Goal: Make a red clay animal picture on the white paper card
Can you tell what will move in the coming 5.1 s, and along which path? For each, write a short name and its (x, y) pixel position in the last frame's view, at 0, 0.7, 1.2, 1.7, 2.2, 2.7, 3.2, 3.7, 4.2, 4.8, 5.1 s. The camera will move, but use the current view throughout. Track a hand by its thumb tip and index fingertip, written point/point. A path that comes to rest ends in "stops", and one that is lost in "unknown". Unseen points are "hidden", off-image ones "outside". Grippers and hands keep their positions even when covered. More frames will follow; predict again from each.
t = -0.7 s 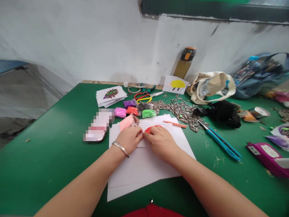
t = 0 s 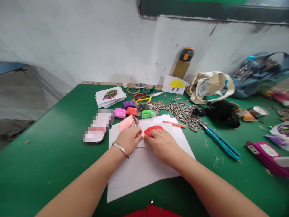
left hand: (142, 136)/(142, 138) (142, 134)/(142, 137) (142, 133)/(142, 136) (140, 131)/(143, 134) (141, 142)/(143, 140) (140, 143)/(143, 142) (140, 142)/(143, 142) (140, 140)/(142, 143) stops

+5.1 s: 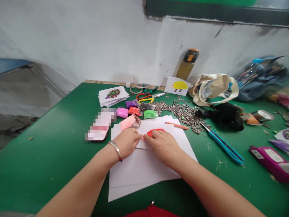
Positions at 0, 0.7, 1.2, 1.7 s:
right hand: (153, 143)/(146, 138) (157, 143)/(150, 140) (158, 142)/(151, 141) (156, 145)/(148, 141)

